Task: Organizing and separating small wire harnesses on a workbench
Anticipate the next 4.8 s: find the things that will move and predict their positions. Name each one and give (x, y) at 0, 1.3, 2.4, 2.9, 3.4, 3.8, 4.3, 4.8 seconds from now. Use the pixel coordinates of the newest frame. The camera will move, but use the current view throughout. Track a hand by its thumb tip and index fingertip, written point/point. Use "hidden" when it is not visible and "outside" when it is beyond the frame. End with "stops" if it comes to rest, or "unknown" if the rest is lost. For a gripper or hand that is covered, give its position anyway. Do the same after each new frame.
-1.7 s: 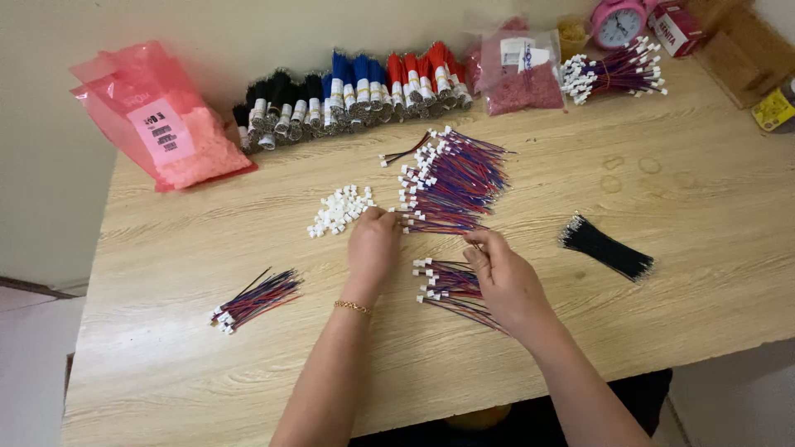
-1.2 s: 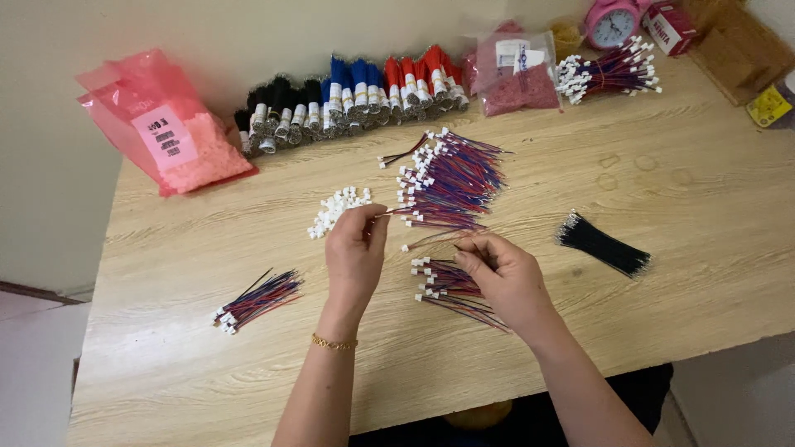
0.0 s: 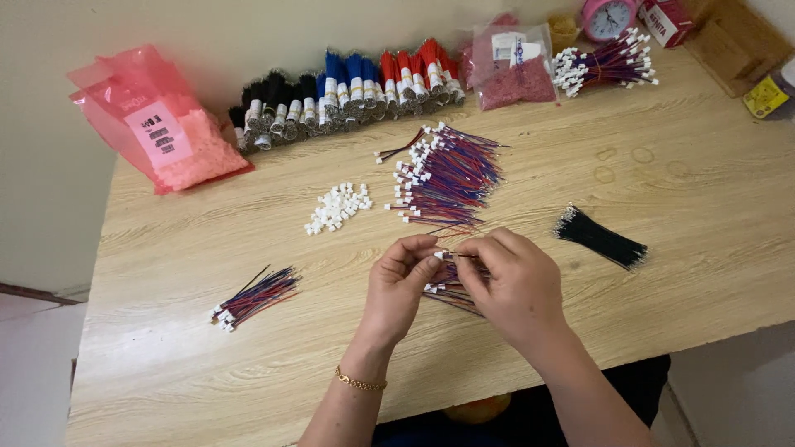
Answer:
small bundle of wire harnesses: (448, 283) (448, 283) (448, 283) (448, 283) (448, 283) (463, 278) (484, 276) (307, 243)
wire harness with white connector: (443, 228) (435, 234) (446, 251) (449, 255) (448, 254) (461, 256) hidden hidden
left hand: (436, 260)/(434, 240) (406, 245)/(398, 231) (427, 253)/(432, 239) (432, 257)/(438, 244) (437, 257)/(443, 247) (440, 266)/(442, 259) (474, 282)/(478, 275) (300, 259)/(305, 240)
right hand: (459, 255)/(459, 254) (456, 260)/(453, 261) (458, 250)/(454, 249) (456, 256)/(456, 259) (452, 258)/(457, 264) (491, 250)/(491, 233) (613, 266)/(614, 253) (674, 249)/(668, 233)

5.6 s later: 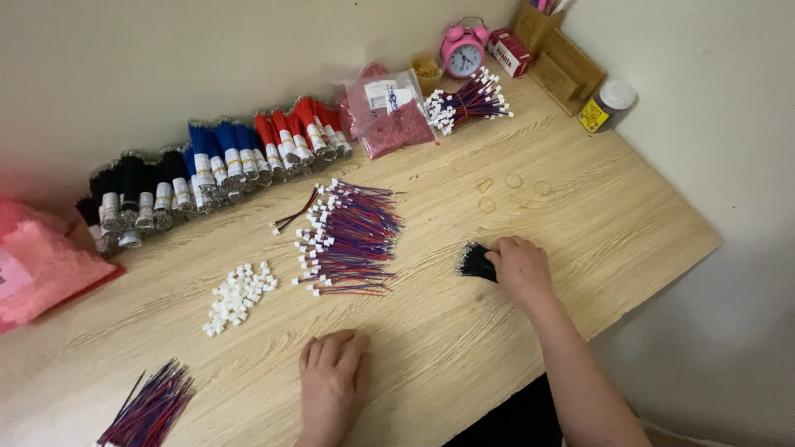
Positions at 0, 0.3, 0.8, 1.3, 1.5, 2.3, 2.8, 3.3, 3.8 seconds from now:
small bunch of black wires: hidden (504, 219) (436, 285) (430, 309) (439, 310) (406, 302) (399, 288) (389, 298) (394, 295)
wire harness with white connector: hidden hidden hidden hidden hidden (350, 285) (339, 303) (350, 316) (357, 310)
left hand: (365, 352)/(366, 338) (375, 349)/(379, 337) (408, 289)/(395, 254) (300, 292)/(296, 272) (296, 288)/(307, 266) (327, 289)/(326, 280) (322, 302)/(323, 293) (351, 311)/(353, 305) (350, 308)/(350, 292)
right hand: (487, 250)/(491, 252) (514, 226)/(510, 224) (440, 291)/(436, 289) (419, 316)/(418, 307) (426, 319)/(424, 311) (392, 304)/(387, 304) (382, 289)/(377, 292) (374, 304)/(371, 298) (376, 308)/(378, 300)

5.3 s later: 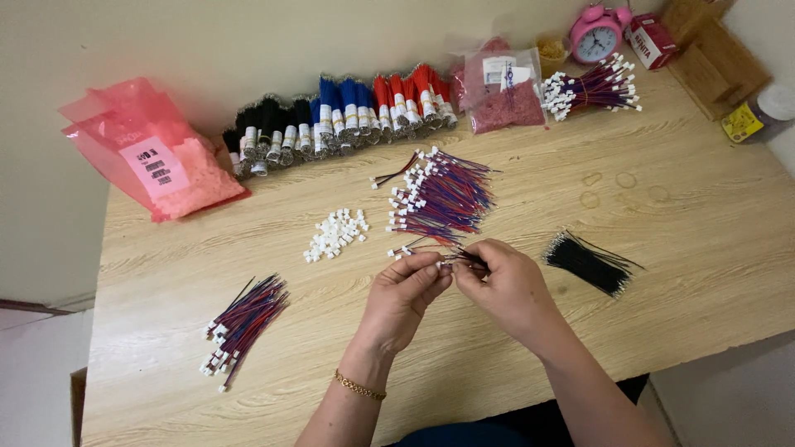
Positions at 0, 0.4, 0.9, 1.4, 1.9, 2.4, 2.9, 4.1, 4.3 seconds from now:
small bunch of black wires: (472, 261) (470, 261) (464, 267) (489, 250) (467, 258) (466, 260) (469, 264) (476, 268) (476, 264)
wire harness with white connector: (450, 264) (449, 263) (449, 268) (434, 303) (439, 308) stops
wire harness with white connector: hidden hidden hidden (425, 257) (423, 248) (432, 241) (453, 251) (452, 262) (449, 264)
left hand: (435, 270)/(435, 257) (434, 271)/(436, 257) (439, 277)/(440, 265) (410, 300)/(409, 292) (406, 254)/(407, 248) (412, 247)/(413, 239) (444, 261)/(445, 252) (441, 266)/(442, 262) (434, 263)/(440, 256)
right hand: (455, 267)/(460, 260) (454, 269)/(457, 263) (449, 277)/(452, 269) (486, 256)/(478, 256) (465, 263)/(461, 265) (463, 266)/(461, 270) (456, 265)/(456, 263) stops

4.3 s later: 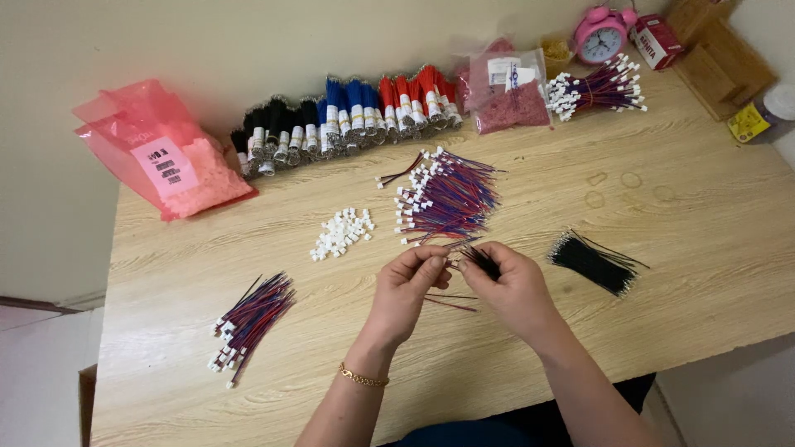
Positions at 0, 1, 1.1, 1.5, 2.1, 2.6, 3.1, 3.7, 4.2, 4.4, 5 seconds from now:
small bunch of black wires: (482, 261) (475, 265) (475, 267) (457, 269) (480, 252) (488, 256) (474, 260) (467, 266) (462, 270) (461, 272) (471, 261)
wire harness with white connector: (455, 260) (448, 266) (449, 268) (446, 285) (444, 287) (444, 287) (444, 287) (444, 287) hidden hidden hidden
wire harness with white connector: hidden hidden hidden (436, 238) (435, 236) (435, 231) (448, 251) (444, 264) (444, 269) (441, 269) (448, 284)
left hand: (439, 260)/(445, 253) (436, 267)/(443, 259) (437, 269)/(442, 260) (435, 282)/(437, 276) (425, 250)/(415, 247) (417, 242)/(411, 234) (433, 259)/(433, 247) (434, 268)/(434, 257) (437, 273)/(438, 264) (435, 273)/(435, 264) (427, 286)/(426, 277)
right hand: (462, 264)/(462, 259) (454, 269)/(455, 265) (453, 272)/(455, 265) (458, 276)/(456, 276) (474, 255)/(472, 260) (468, 260)/(468, 259) (459, 260)/(461, 253) (447, 270)/(450, 265) (451, 276)/(456, 276) (446, 273)/(451, 273) (460, 271)/(465, 279)

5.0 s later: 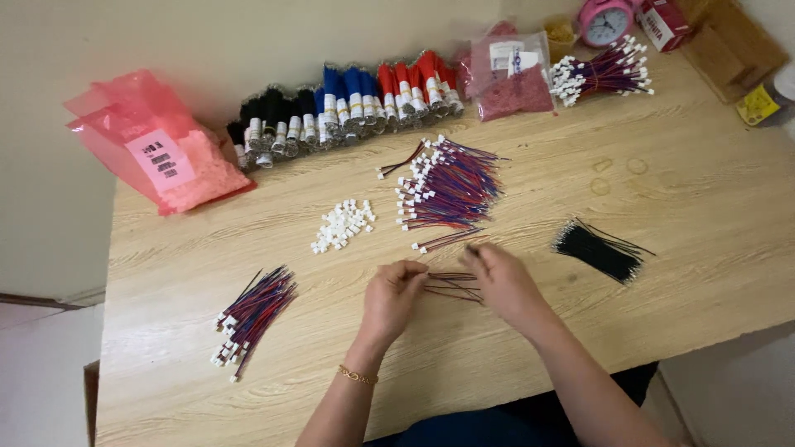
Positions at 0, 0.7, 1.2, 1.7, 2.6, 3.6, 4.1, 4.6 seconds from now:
wire harness with white connector: (441, 238) (434, 231) (472, 242) (469, 241) (450, 254) (451, 259) (451, 272) (451, 273)
left hand: (429, 278)/(428, 269) (411, 244)/(414, 233) (443, 252)/(445, 243) (440, 254)/(438, 234) (433, 253)/(441, 247) (434, 258)/(440, 251) (429, 274)/(432, 268) (428, 255)/(424, 249)
right hand: (463, 262)/(467, 270) (462, 254)/(460, 249) (455, 260)/(454, 254) (461, 259)/(459, 255) (458, 256)/(460, 252) (455, 257)/(459, 254) (474, 248)/(468, 252) (468, 250)/(465, 255)

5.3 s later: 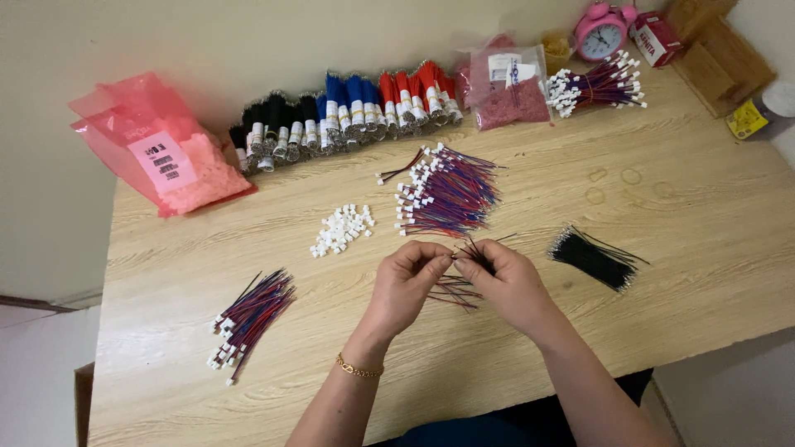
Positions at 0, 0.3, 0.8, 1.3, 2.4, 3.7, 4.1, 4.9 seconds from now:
small bunch of black wires: (478, 258) (479, 256) (476, 258) (475, 258) (456, 264) (461, 243) (474, 233) (489, 240)
wire harness with white connector: (470, 250) (469, 248) (454, 257) (451, 263) (444, 271) hidden hidden hidden
wire harness with white connector: hidden hidden hidden hidden (434, 230) (437, 240) (458, 232) (454, 236)
left hand: (448, 259)/(449, 253) (444, 258)/(447, 253) (444, 264)/(448, 250) (437, 264)/(444, 253) (440, 271)/(444, 261) (419, 245)/(423, 232) (447, 240)/(450, 238) (442, 240)/(448, 229)
right hand: (460, 262)/(458, 260) (457, 257)/(458, 256) (460, 259)/(469, 255) (461, 264)/(465, 260) (445, 272)/(449, 267) (461, 247)/(457, 246) (471, 237)/(466, 243) (471, 244)/(471, 243)

